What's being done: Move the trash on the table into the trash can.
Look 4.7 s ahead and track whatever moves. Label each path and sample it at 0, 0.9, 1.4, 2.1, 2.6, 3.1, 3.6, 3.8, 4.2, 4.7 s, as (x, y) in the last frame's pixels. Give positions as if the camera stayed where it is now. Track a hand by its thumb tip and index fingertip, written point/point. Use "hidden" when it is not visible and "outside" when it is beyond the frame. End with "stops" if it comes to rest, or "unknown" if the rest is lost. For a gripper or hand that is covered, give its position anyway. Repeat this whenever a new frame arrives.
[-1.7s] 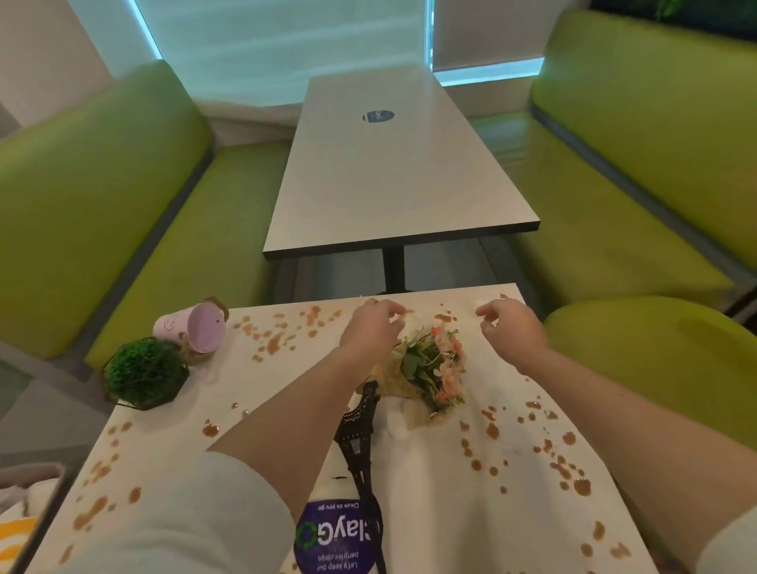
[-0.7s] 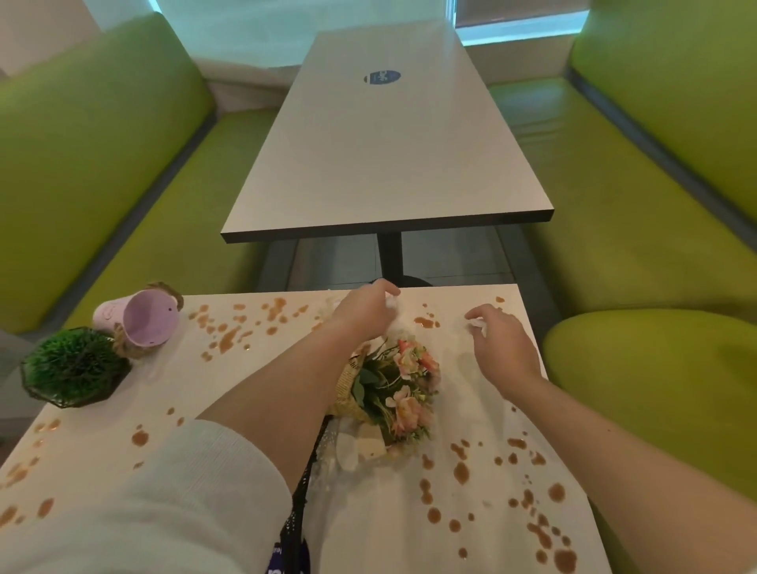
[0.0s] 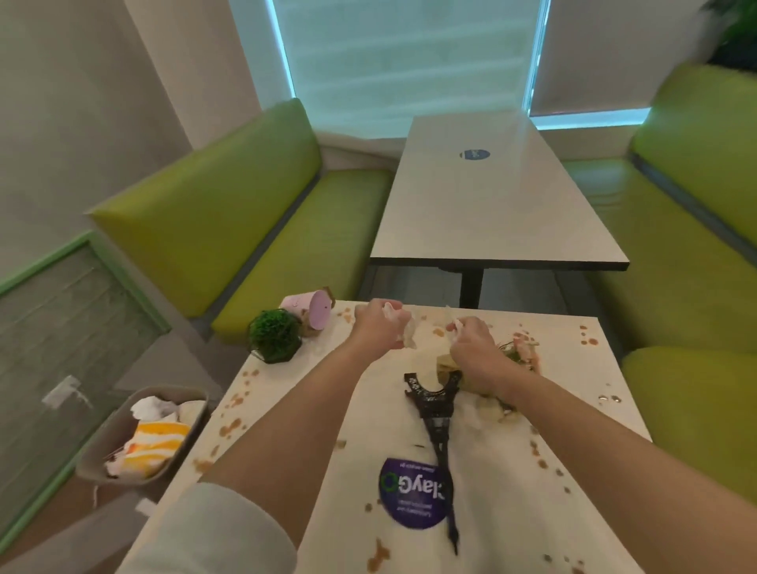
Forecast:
crumpled white tissue: (400, 322) (101, 447) (88, 445) (103, 436) hidden hidden hidden hidden hidden hidden
small crumpled white tissue: (453, 328) (120, 438) (139, 423) (123, 406) hidden hidden hidden hidden hidden hidden
crumpled white tissue wad: (423, 318) (423, 318) (423, 318) (423, 318) (423, 318) (423, 318) (423, 318) (423, 318) (445, 318) (434, 312)
left hand: (408, 311)/(400, 307) (109, 452)/(122, 448) (89, 448)/(88, 433) (103, 418)/(108, 420) (167, 383)/(172, 389) (307, 344)/(308, 351) (374, 359)/(385, 354) (387, 375)/(392, 357) (387, 377)/(391, 353) (387, 382)/(393, 358)
right hand: (456, 344)/(449, 326) (127, 447)/(148, 425) (149, 419)/(151, 411) (142, 405)/(145, 398) (197, 382)/(199, 378) (336, 343)/(338, 346) (431, 322)/(423, 321) (454, 325)/(445, 319) (448, 329)/(450, 305) (445, 305)/(437, 298)

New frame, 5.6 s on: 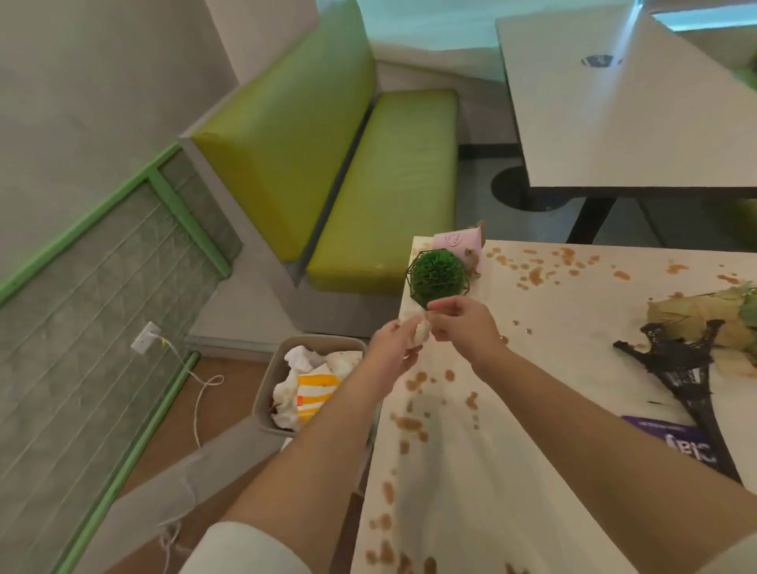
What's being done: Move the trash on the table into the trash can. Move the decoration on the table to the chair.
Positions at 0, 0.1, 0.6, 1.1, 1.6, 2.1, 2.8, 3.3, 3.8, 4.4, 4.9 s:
crumpled white tissue wad: (419, 331) (371, 340) (317, 386) hidden hidden hidden hidden hidden hidden hidden hidden
green plant ball in wire frame: (438, 277) (438, 277) (438, 277) (438, 277) (431, 280) (443, 297) (611, 385) outside outside outside outside
left hand: (419, 318)/(420, 324) (373, 334)/(372, 338) (304, 371)/(287, 366) (380, 290)/(378, 300) (420, 270)/(401, 267) (443, 280)/(420, 296) (600, 364)/(576, 371) outside outside outside outside
right hand: (431, 320)/(429, 310) (402, 326)/(394, 322) (362, 350)/(354, 346) (415, 277)/(420, 293) (449, 285)/(454, 285) (466, 290)/(469, 307) (659, 388)/(688, 381) outside outside outside outside

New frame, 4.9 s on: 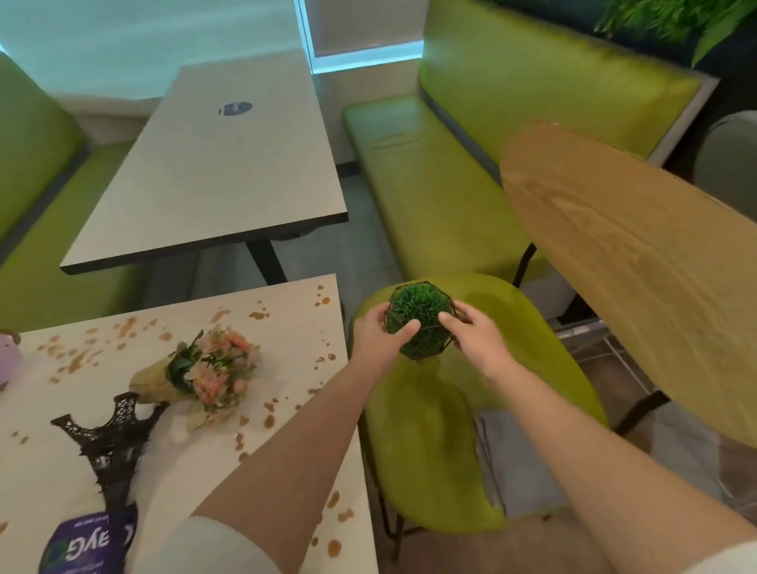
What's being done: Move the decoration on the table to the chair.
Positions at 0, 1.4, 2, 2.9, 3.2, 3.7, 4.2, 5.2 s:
green plant ball in wire frame: (420, 320) (435, 303) stops
green plant ball in wire frame: outside outside outside (320, 550) (418, 451) (496, 364) (489, 338) (498, 335)
left hand: (420, 321)/(391, 306) (382, 373)/(380, 362) outside outside/(259, 569) (410, 469)/(379, 454) (521, 368)/(472, 352) (509, 345)/(469, 324) (436, 367)/(432, 364)
right hand: (438, 311)/(446, 298) (427, 376)/(424, 370) outside outside/(364, 536) (462, 465)/(468, 426) (543, 366)/(550, 345) (531, 338)/(537, 318) (473, 374)/(466, 375)

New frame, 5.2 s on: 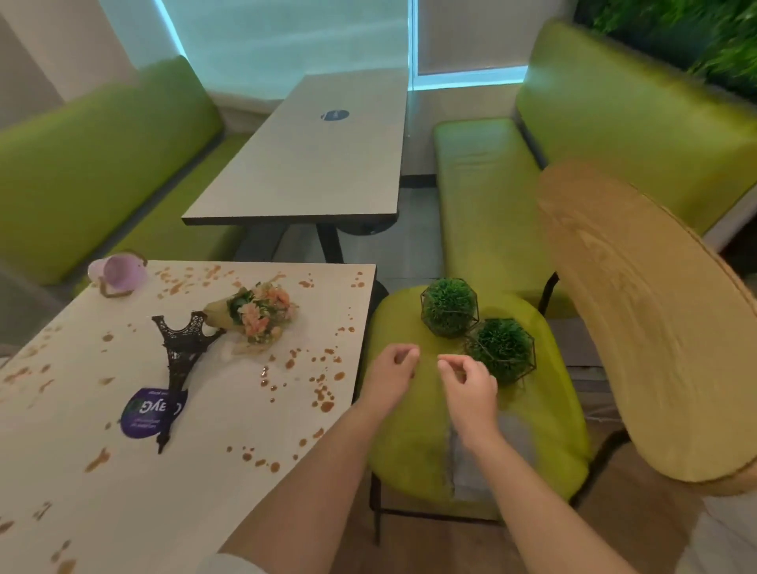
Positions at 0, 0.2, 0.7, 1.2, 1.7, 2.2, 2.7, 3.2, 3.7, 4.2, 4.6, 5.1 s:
black Eiffel Tower model: (182, 353) (182, 353) (182, 353) (182, 353) (157, 360) (150, 368) (206, 377) (350, 363) (421, 346) (432, 349) stops
left hand: (416, 348)/(416, 347) (346, 352)/(351, 357) (159, 426)/(166, 418) (124, 437)/(128, 431) (129, 422)/(135, 410) (152, 378)/(141, 352) (200, 381)/(191, 376) (352, 363)/(349, 354) (422, 355)/(419, 337) (430, 360)/(429, 332) (376, 343)/(377, 333) (213, 331)/(219, 338)
right hand: (443, 360)/(437, 359) (369, 363)/(366, 369) (186, 418)/(185, 420) (138, 429)/(167, 419) (148, 430)/(154, 434) (100, 352)/(110, 358) (182, 307)/(181, 320) (358, 386)/(358, 360) (432, 362)/(429, 346) (446, 366)/(443, 350) (419, 359)/(415, 355) (264, 342)/(266, 356)

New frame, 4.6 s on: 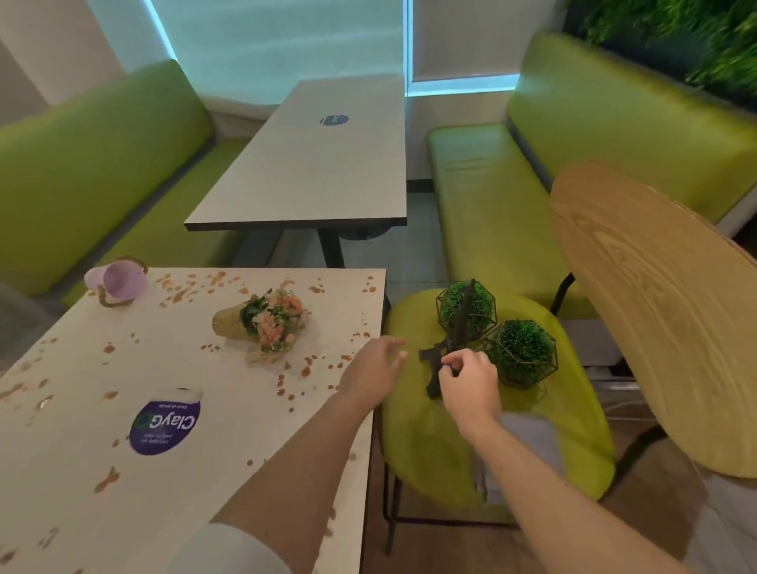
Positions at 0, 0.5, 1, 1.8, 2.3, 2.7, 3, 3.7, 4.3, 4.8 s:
pink pot with rope handles: (117, 281) (117, 281) (117, 281) (117, 281) (117, 281) (116, 278) (112, 270) (147, 324) (146, 343) (139, 343)
left hand: (405, 349)/(403, 338) (237, 340)/(242, 346) (118, 352)/(128, 350) (35, 335)/(44, 330) (83, 288)/(67, 275) (115, 277)/(96, 267) (99, 263)/(94, 264) (121, 303)/(146, 326) (133, 321)/(145, 343) (191, 308)/(200, 285)
right hand: (449, 363)/(444, 360) (292, 349)/(295, 364) (173, 353)/(172, 353) (103, 316)/(110, 311) (110, 285)/(115, 284) (135, 291)/(139, 290) (128, 285)/(143, 286) (157, 316)/(176, 316) (165, 340)/(184, 340) (240, 337)/(255, 335)

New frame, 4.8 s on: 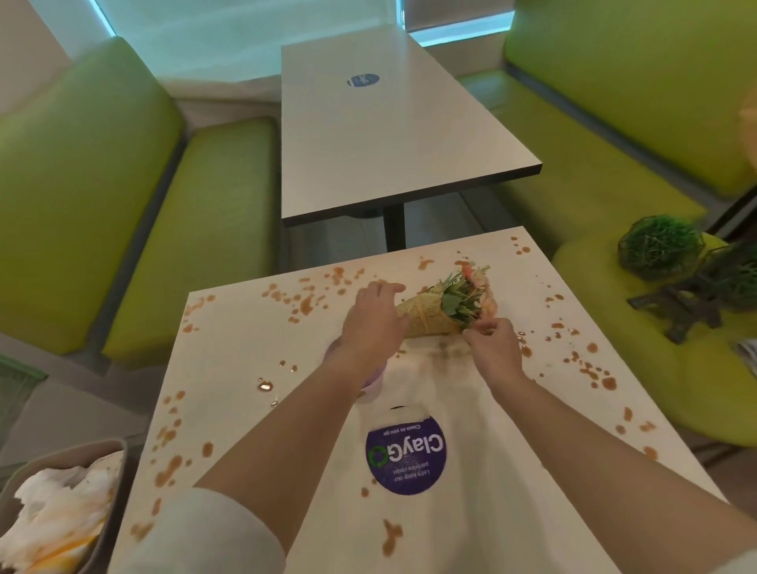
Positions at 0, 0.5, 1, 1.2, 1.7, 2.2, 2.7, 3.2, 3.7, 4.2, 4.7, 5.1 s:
pink pot with rope handles: (352, 368) (352, 368) (352, 368) (352, 368) (352, 368) (357, 386) (369, 391) (414, 386) (598, 367) (719, 373) stops
wrapped peach flower bouquet: (447, 304) (457, 305) (471, 277) (442, 245) (361, 278) (354, 326) (358, 342) (418, 320) (605, 302) (731, 315) (735, 325) (745, 323)
left hand: (406, 307)/(400, 278) (445, 326)/(429, 286) (470, 310)/(436, 274) (464, 285)/(410, 261) (384, 330)/(344, 304) (381, 368)/(329, 354) (381, 386)/(350, 353) (441, 380)/(412, 341) (645, 362)/(587, 319) outside/(704, 327) outside/(673, 334) (741, 385)/(643, 339)
right hand: (469, 329)/(478, 322) (471, 326)/(486, 315) (518, 306)/(527, 319) (503, 311)/(495, 315) (384, 326)/(374, 318) (387, 357)/(377, 355) (385, 364)/(380, 363) (443, 356)/(441, 343) (634, 344)/(624, 328) (747, 359)/(739, 346) (753, 364)/(737, 351) outside

